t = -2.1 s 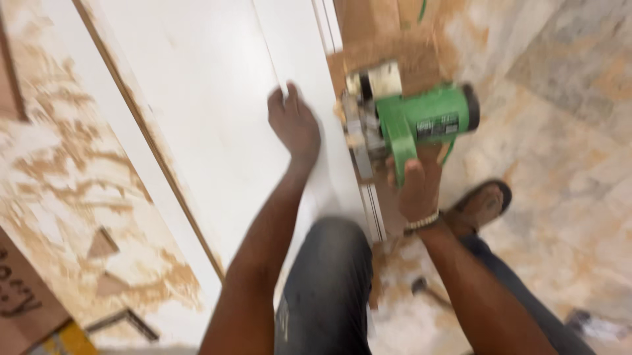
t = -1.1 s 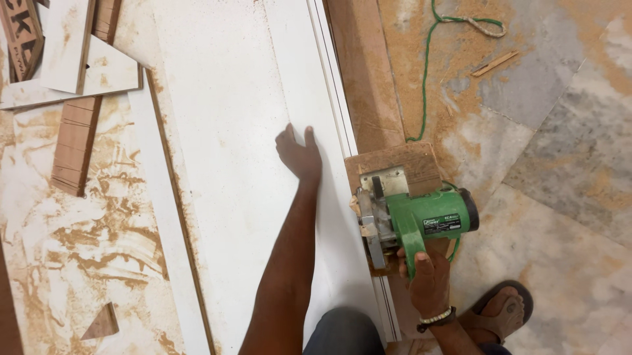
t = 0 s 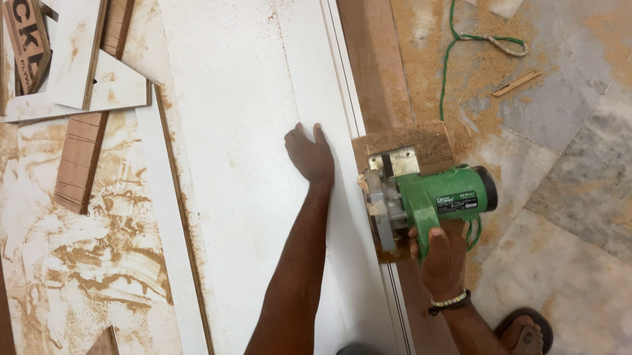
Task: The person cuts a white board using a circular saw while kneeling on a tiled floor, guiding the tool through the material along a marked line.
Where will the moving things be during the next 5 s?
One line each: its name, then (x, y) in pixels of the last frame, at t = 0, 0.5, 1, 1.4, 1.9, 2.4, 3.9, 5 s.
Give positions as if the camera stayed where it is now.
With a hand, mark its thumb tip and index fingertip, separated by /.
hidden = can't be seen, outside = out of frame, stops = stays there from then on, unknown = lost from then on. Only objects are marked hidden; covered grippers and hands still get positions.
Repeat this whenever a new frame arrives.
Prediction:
green circular saw with wooden base: (420, 193) (409, 161) (396, 131) (389, 120) (386, 97) (395, 47) outside outside
left hand: (318, 126)/(299, 126) (320, 130)/(301, 129) (320, 138)/(300, 135) (313, 113)/(292, 111) (309, 83)/(289, 84) (317, 89)/(294, 88) (324, 103)/(299, 101) (310, 101)/(287, 100)
right hand: (438, 225)/(413, 233) (423, 184)/(409, 180) (413, 140)/(394, 155) (409, 122)/(387, 144) (410, 100)/(385, 124) (418, 49)/(391, 83) outside outside

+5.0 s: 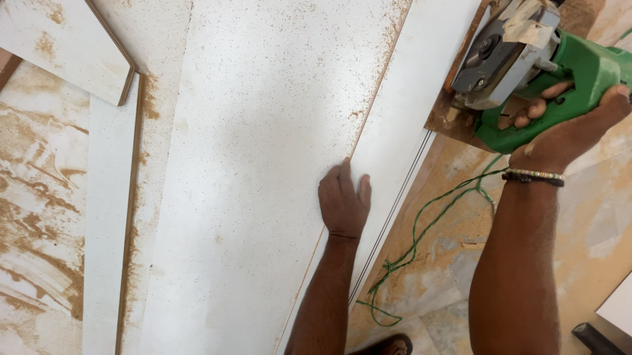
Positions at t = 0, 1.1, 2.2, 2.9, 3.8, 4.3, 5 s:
green circular saw with wooden base: (541, 74) (570, 37) (442, 351) outside stops
left hand: (365, 175)/(345, 160) (364, 174)/(346, 161) (344, 192)/(326, 178) outside outside outside/(323, 342) (358, 354)/(332, 339)
right hand: (625, 108)/(553, 110) outside (408, 354)/(405, 346) outside outside outside outside

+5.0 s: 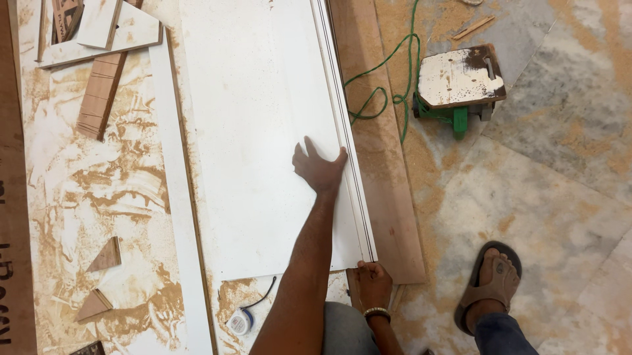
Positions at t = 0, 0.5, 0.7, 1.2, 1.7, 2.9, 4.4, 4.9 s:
thin white offcut strip: (346, 133) (346, 133) (346, 133) (346, 133) (346, 133) (340, 171) (312, 165) (330, 167)
left hand: (345, 150)/(305, 139) (343, 150)/(303, 139) (344, 150)/(303, 140) (343, 150)/(303, 139) (345, 156)/(305, 144) (338, 177)/(308, 170) (317, 178)/(305, 172) (317, 169)/(306, 163)
right hand: (360, 262)/(361, 270) (359, 264)/(360, 271) (360, 264)/(360, 271) (361, 264)/(361, 271) (361, 269)/(361, 277) (367, 302)/(367, 305) (369, 312)/(368, 316) (381, 274)/(381, 287)

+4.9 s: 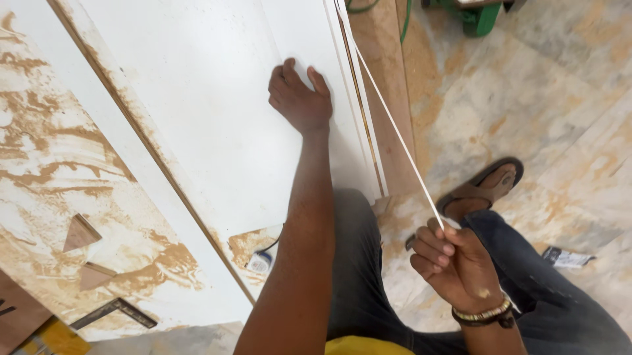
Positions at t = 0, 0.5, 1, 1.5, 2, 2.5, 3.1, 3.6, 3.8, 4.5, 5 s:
green circular saw with wooden base: (474, 12) (474, 12) (474, 12) outside (453, 58) (429, 173) (431, 186) (409, 158) (387, 143) (231, 153) (217, 163)
right hand: (445, 230)/(444, 241) outside/(620, 161) (521, 48)/(494, 59) outside outside/(557, 155) (498, 262)/(463, 246) (478, 273)/(451, 265) (466, 246)/(440, 238) (463, 228)/(439, 220) (468, 171)/(445, 164) (472, 146)/(442, 149)

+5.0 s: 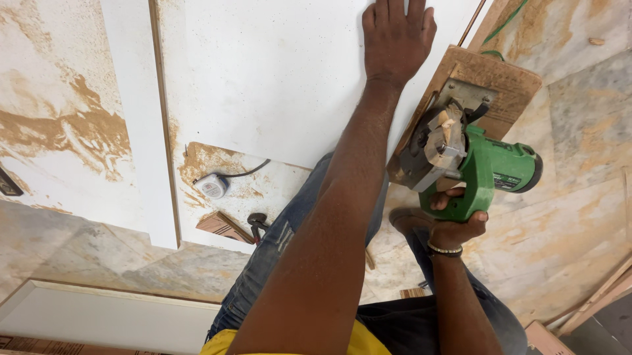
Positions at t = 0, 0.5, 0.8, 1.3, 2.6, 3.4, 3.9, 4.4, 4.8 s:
green circular saw with wooden base: (466, 140) (476, 125) (491, 104) (514, 81) (613, 4) outside outside outside outside
left hand: (428, 10)/outside (431, 10)/outside (434, 11)/outside (435, 13)/outside (441, 30)/outside (448, 24)/outside outside outside outside
right hand: (485, 214)/(451, 193) (502, 203)/(465, 182) (524, 186)/(479, 167) (551, 161)/(497, 144) outside/(574, 81) outside outside outside outside

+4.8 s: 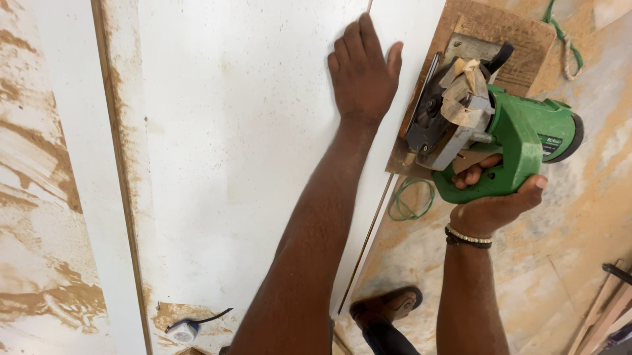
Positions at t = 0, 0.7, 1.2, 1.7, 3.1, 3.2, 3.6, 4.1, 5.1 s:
green circular saw with wooden base: (490, 106) (551, 20) outside outside outside outside outside outside outside
left hand: (397, 44)/(360, 15) (396, 49)/(357, 15) (396, 60)/(359, 25) (394, 63)/(359, 27) (399, 42)/(365, 7) (399, 43)/(364, 7) (400, 42)/(366, 8) (399, 40)/(365, 7) (404, 22)/outside
right hand: (550, 186)/(489, 169) outside/(547, 99) outside/(590, 44) outside outside outside outside outside outside

